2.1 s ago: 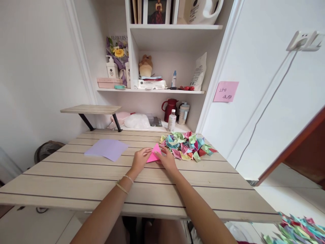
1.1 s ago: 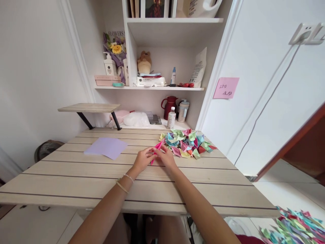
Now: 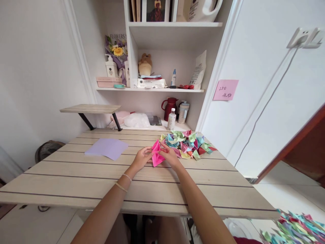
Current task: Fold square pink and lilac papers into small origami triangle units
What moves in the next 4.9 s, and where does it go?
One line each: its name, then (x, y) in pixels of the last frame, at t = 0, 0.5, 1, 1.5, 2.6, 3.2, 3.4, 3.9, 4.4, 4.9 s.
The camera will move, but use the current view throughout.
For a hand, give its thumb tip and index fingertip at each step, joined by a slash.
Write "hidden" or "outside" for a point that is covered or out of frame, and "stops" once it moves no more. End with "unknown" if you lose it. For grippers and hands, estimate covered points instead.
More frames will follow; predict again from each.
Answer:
pink origami paper: (156, 155) (153, 155) (156, 155) (154, 159) (153, 159) (153, 155) (152, 154) (154, 153) (154, 157) (151, 147)
left hand: (154, 154)/(154, 149) (151, 154)/(152, 156) (153, 155)/(157, 148) (150, 161)/(153, 157) (147, 158)/(145, 159) (152, 159)/(153, 157) (152, 160)/(152, 158) (153, 157)/(152, 148) (151, 153)/(150, 150) (146, 148)/(144, 149)
right hand: (158, 152)/(159, 143) (155, 156)/(152, 149) (160, 153)/(158, 148) (161, 160)/(158, 157) (157, 157)/(159, 155) (156, 159)/(157, 155) (155, 158)/(154, 154) (156, 154)/(155, 150) stops

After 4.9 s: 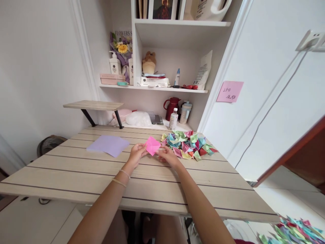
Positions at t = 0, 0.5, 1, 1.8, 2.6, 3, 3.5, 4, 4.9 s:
pink origami paper: (153, 146) (155, 144) (155, 147) (153, 157) (152, 150) (151, 148) (152, 147) (155, 149) (157, 152)
left hand: (147, 146)/(145, 147) (154, 151)/(152, 154) (154, 152)/(152, 149) (153, 153)/(153, 151) (150, 147)/(148, 149) (150, 148)/(148, 147) (152, 149)/(152, 149) (155, 151)/(155, 149) (153, 149)/(154, 150)
right hand: (156, 153)/(157, 149) (160, 147)/(159, 150) (160, 150)/(159, 149) (158, 153)/(155, 152) (154, 154)/(154, 153) (154, 156)/(152, 149) (156, 153)/(155, 150) (160, 149)/(158, 152) (161, 152)/(159, 149)

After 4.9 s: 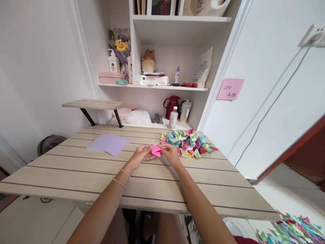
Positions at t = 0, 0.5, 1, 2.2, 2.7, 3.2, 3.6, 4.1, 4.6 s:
left hand: (152, 148)/(153, 149) (155, 155)/(154, 151) (154, 151)/(152, 148) (153, 151)/(149, 146) (154, 153)/(153, 146) (153, 152)/(152, 145) (154, 152)/(153, 146) (150, 150)/(154, 151) (154, 153)/(153, 147)
right hand: (160, 150)/(158, 148) (157, 152)/(157, 147) (160, 149)/(159, 145) (158, 151)/(157, 145) (157, 153)/(157, 145) (159, 151)/(158, 146) (159, 151)/(157, 146) (157, 152)/(155, 151) (156, 156)/(154, 154)

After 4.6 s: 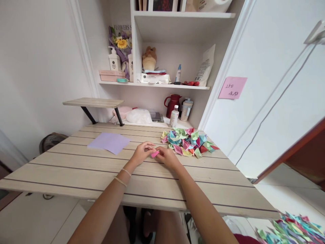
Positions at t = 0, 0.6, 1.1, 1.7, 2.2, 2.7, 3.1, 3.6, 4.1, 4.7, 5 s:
pink origami paper: (155, 154) (155, 148) (152, 152) (154, 155) (154, 158) (154, 157) (154, 158) (156, 148) stops
left hand: (155, 151)/(154, 146) (156, 151)/(158, 149) (156, 156)/(155, 156) (157, 156)/(157, 158) (155, 155)/(156, 157) (155, 154)/(156, 156) (155, 151)/(156, 154) (152, 145)/(152, 143) (156, 151)/(156, 147) (158, 152)/(159, 146) (158, 153)/(158, 148)
right hand: (157, 155)/(155, 153) (160, 150)/(157, 151) (157, 153)/(155, 150) (158, 153)/(157, 154) (158, 155)/(157, 156) (158, 156)/(157, 156) (159, 157)/(157, 157) (160, 150)/(159, 150) (161, 148)/(160, 149) (160, 149)/(161, 149) (159, 151)/(159, 147)

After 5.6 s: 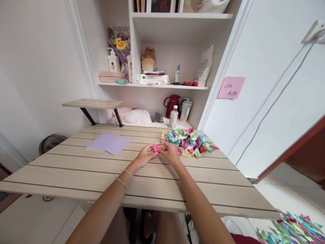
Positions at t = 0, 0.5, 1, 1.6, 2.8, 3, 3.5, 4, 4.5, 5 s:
pink origami paper: (155, 148) (153, 143) (154, 143) (200, 149) (205, 163) stops
lilac paper sheet: (112, 144) (112, 144) (112, 144) (112, 144) (150, 154) (152, 154) (152, 155) (152, 152) (155, 155) (155, 152)
left hand: (157, 154)/(157, 147) (152, 147)/(152, 143) (152, 147)/(151, 141) (138, 146)/(136, 139) (147, 155)/(138, 152) (149, 159)/(143, 152) (146, 165)/(148, 153) (144, 153)/(142, 158) (146, 154)/(143, 155) (146, 155)/(147, 155)
right hand: (159, 150)/(159, 148) (160, 147)/(159, 144) (163, 145)/(161, 146) (206, 157)/(204, 155) (158, 155)/(161, 147) (157, 162)/(158, 152) (157, 165)/(157, 156) (160, 158)/(159, 152) (163, 152)/(162, 155) (164, 151)/(163, 153)

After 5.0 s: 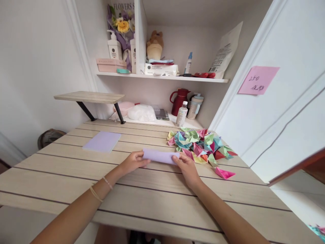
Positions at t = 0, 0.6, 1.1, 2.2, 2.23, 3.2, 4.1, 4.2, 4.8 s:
lilac paper sheet: (161, 157) (160, 160) (159, 159) (161, 160) (161, 160) (160, 160) (160, 164) (159, 165) (159, 159)
left hand: (151, 161)/(152, 160) (150, 156)/(149, 149) (148, 154)/(147, 147) (149, 156)/(148, 151) (149, 156)/(148, 151) (149, 156)/(149, 152) (149, 158)/(149, 152) (149, 159)/(150, 154) (147, 155)/(149, 156)

